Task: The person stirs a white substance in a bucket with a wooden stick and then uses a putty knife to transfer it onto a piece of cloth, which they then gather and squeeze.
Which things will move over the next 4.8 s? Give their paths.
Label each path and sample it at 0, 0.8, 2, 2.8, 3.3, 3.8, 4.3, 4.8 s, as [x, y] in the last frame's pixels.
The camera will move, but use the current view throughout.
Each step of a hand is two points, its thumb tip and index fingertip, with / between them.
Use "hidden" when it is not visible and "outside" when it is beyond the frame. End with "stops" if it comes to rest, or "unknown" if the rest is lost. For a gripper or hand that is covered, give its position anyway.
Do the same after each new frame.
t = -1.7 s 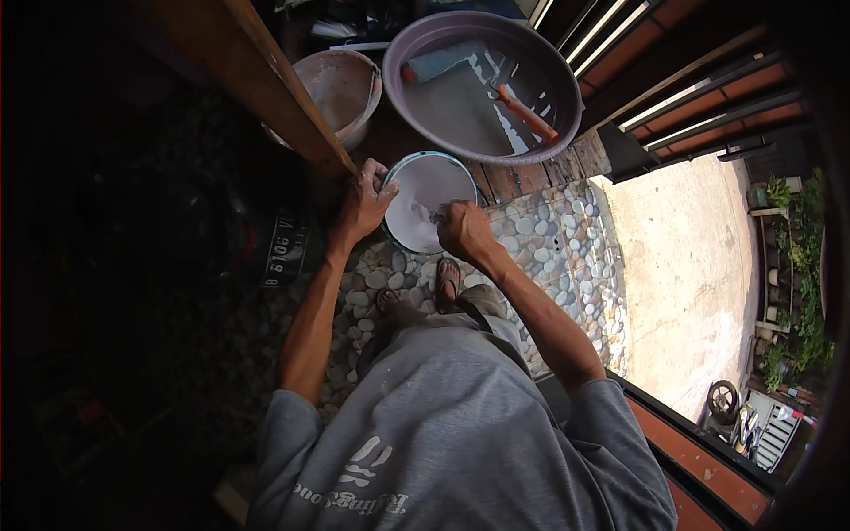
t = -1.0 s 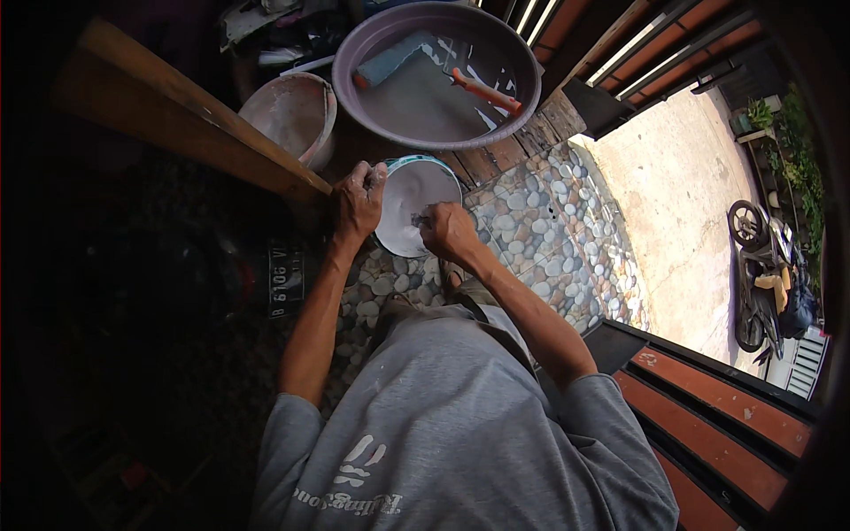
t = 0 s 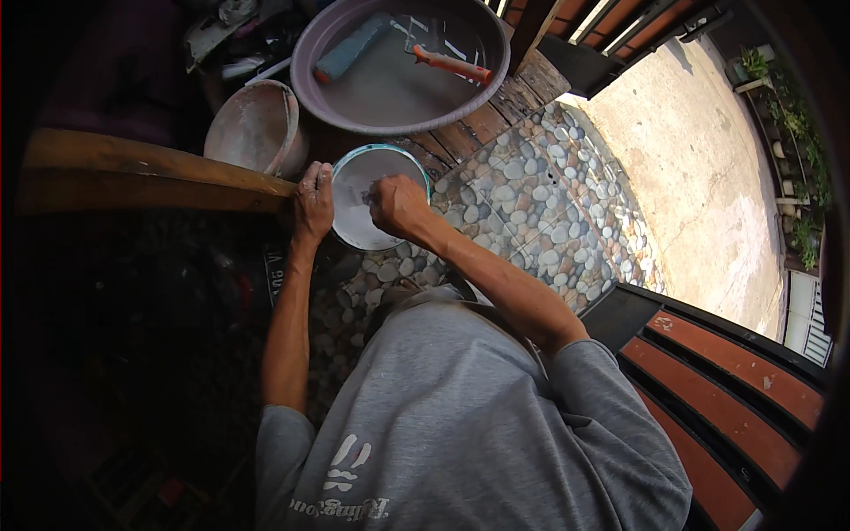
putty knife: [371, 196] [382, 198] [395, 196] [379, 187] stops
right hand: [380, 195]/[382, 197] [383, 202]/[389, 200] [401, 202]/[403, 203] [387, 191]/[390, 193] [390, 191]/[392, 190] [386, 191]/[390, 194] [385, 191]/[388, 192] [390, 187]/[392, 188]

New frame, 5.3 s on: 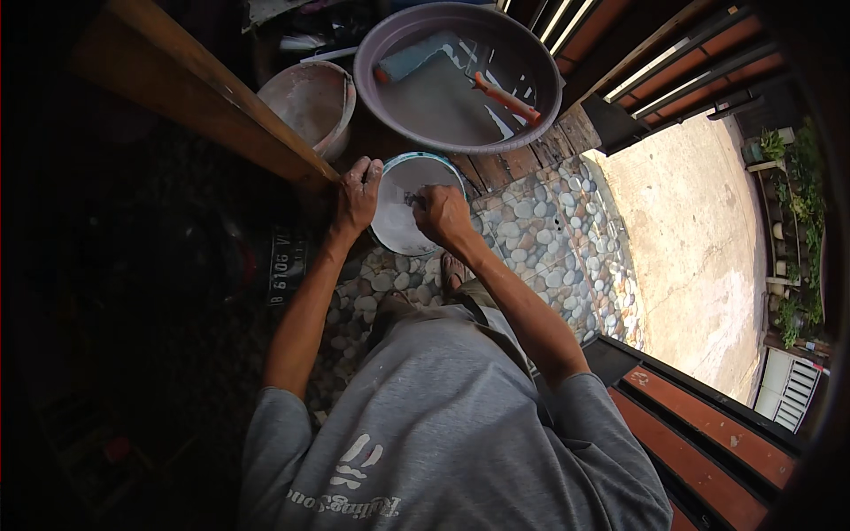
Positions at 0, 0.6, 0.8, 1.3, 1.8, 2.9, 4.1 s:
putty knife: [413, 199] [424, 190] [429, 216] [428, 215] [431, 210] [425, 218] [418, 219]
right hand: [422, 204]/[423, 205] [427, 199]/[428, 201] [434, 214]/[435, 216] [434, 215]/[436, 217] [437, 208]/[439, 212] [431, 218]/[434, 220] [425, 222]/[425, 222]

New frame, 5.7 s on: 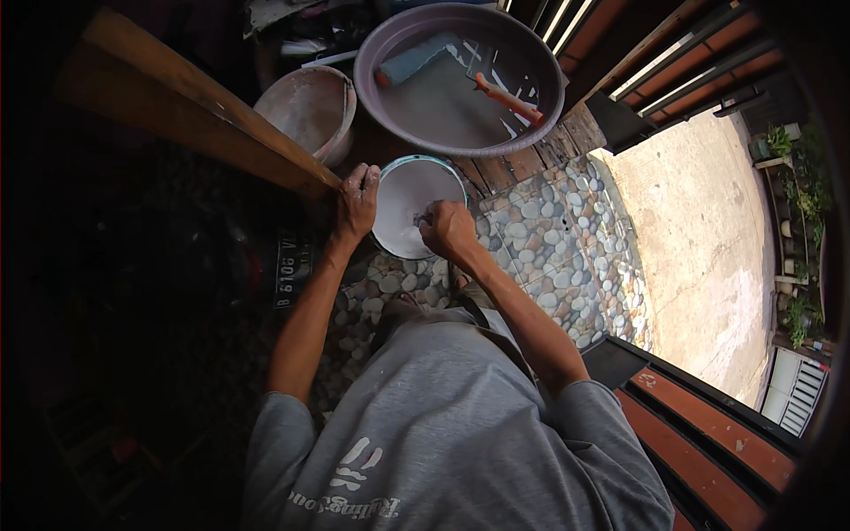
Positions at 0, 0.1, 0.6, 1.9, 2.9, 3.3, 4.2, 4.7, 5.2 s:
putty knife: [422, 219] [418, 198] [421, 196] [430, 195] [436, 197] [413, 197] [441, 200] [407, 210] [416, 214]
right hand: [433, 217]/[436, 218] [428, 206]/[430, 207] [426, 205]/[429, 206] [437, 204]/[439, 205] [436, 205]/[443, 204] [413, 207]/[419, 203] [445, 205]/[445, 204] [413, 213]/[415, 208] [425, 219]/[428, 217]

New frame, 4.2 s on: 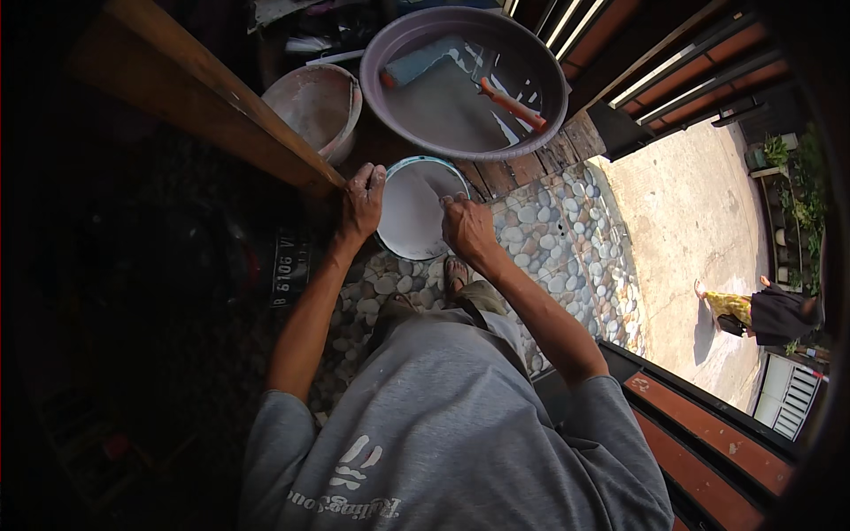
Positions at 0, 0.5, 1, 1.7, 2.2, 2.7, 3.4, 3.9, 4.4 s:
putty knife: [444, 203] [410, 212] [418, 216] [407, 203] [407, 205] [415, 203] [442, 207] [433, 215] [428, 226]
right hand: [448, 208]/[447, 207] [415, 215]/[418, 210] [427, 221]/[430, 219] [413, 207]/[418, 207] [414, 210]/[418, 207] [424, 209]/[429, 206] [444, 209]/[449, 209] [437, 213]/[440, 215] [433, 225]/[437, 225]

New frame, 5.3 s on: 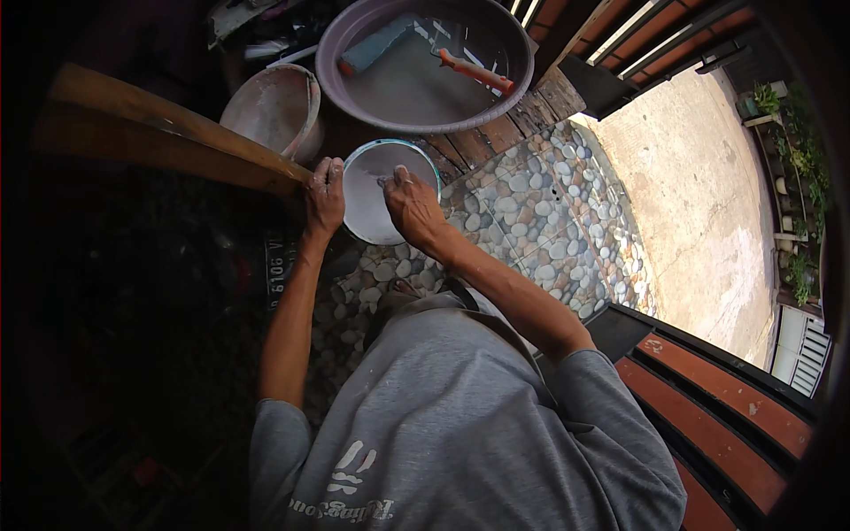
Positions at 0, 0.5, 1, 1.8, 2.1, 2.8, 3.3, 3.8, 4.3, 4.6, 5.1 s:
small teal-rimmed bucket of white paste: [388, 191] [390, 192] [389, 191] [390, 190] [387, 190] [390, 191] [391, 190] [393, 189] [392, 186] [395, 183] [390, 233]
putty knife: [385, 182] [375, 186] [366, 196] [388, 208] [392, 173] [401, 204] [406, 201] [403, 197] [411, 186] [412, 190] [410, 229]
left hand: [337, 160]/[340, 171] [338, 160]/[340, 172] [336, 160]/[339, 171] [339, 159]/[339, 172] [337, 160]/[341, 171] [339, 162]/[341, 173] [343, 159]/[344, 171] [366, 166]/[347, 179] [372, 216]/[346, 178] [377, 212]/[346, 185] [372, 273]/[365, 254]
right hand: [391, 196]/[393, 190] [379, 207]/[380, 199] [375, 223]/[374, 215] [393, 207]/[399, 206] [396, 181]/[401, 179] [408, 205]/[412, 209] [405, 204]/[413, 205] [405, 194]/[413, 193] [413, 189]/[419, 187] [415, 192]/[421, 191] [416, 228]/[416, 226]

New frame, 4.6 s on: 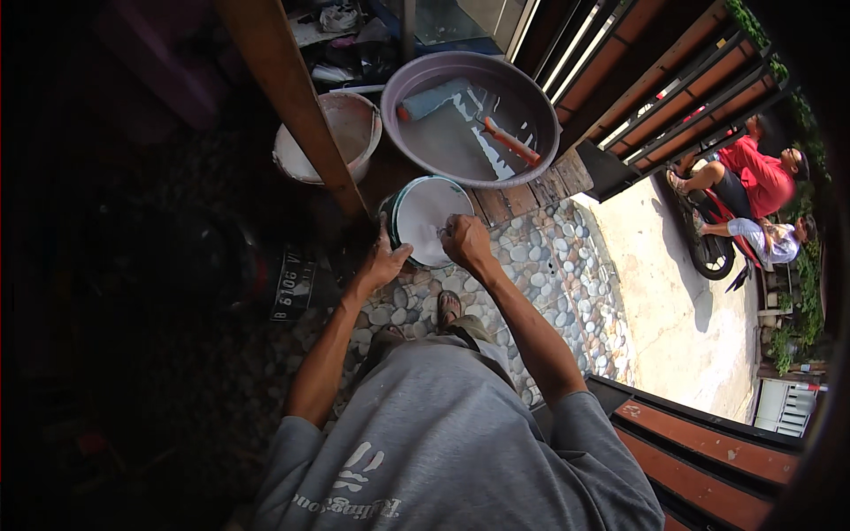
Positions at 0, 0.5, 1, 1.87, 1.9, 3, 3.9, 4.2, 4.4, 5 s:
small teal-rimmed bucket of white paste: [429, 222] [416, 265] [354, 327] [226, 446] [222, 447] [121, 427] [78, 336] [73, 303] [73, 284] [76, 220]
putty knife: [442, 231] [439, 262] [372, 310] [229, 435] [226, 437] [118, 424] [73, 330] [67, 300] [65, 280] [70, 221]
left hand: [410, 243]/[384, 216] [396, 297]/[388, 281] [351, 369]/[348, 360] [239, 471]/[230, 459] [234, 473]/[225, 461] [126, 444]/[126, 438] [77, 349]/[79, 345] [71, 318]/[74, 313] [70, 299]/[71, 293] [70, 232]/[73, 225]
right hand: [445, 233]/[450, 233] [445, 262]/[444, 261] [376, 312]/[379, 307] [237, 439]/[230, 434] [233, 442]/[228, 438] [119, 424]/[118, 421] [73, 331]/[73, 327] [68, 301]/[68, 297] [65, 282]/[66, 278] [70, 224]/[71, 221]

